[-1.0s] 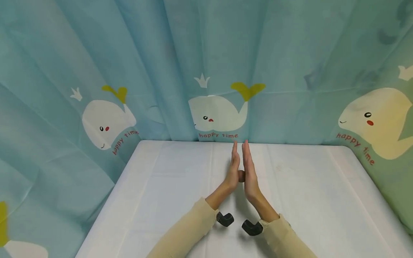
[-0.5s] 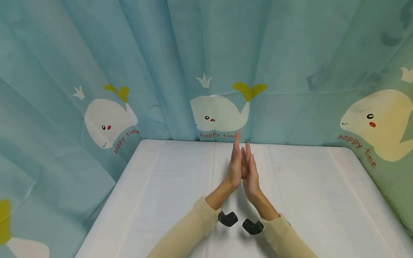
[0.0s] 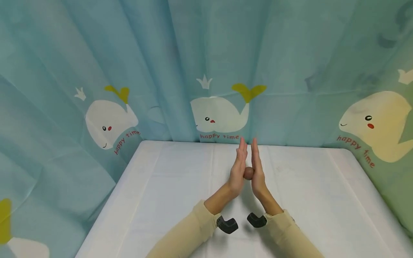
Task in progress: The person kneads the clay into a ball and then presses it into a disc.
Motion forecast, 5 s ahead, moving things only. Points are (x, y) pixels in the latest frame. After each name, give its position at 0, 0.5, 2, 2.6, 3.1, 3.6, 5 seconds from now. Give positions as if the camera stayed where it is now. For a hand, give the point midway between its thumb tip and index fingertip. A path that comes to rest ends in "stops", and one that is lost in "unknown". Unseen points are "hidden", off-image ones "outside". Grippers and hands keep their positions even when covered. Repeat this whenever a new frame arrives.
right hand: (255, 146) (258, 142) (251, 148) (254, 147) (256, 146) (255, 149) (245, 151)

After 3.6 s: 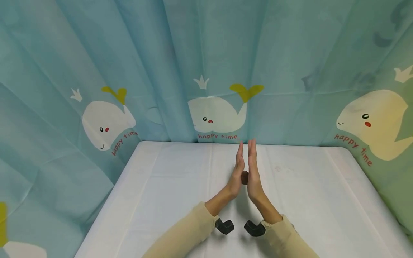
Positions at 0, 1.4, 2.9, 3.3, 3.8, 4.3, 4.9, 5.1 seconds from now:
brown clay ball: (245, 178) (241, 177) (251, 170) hidden hidden hidden hidden hidden
left hand: (240, 147) (232, 144) (229, 145) (225, 146) (218, 147) (214, 147) (209, 148) (208, 148)
right hand: (253, 148) (243, 151) (253, 144) (254, 151) (267, 155) (268, 154) (265, 155) (264, 154)

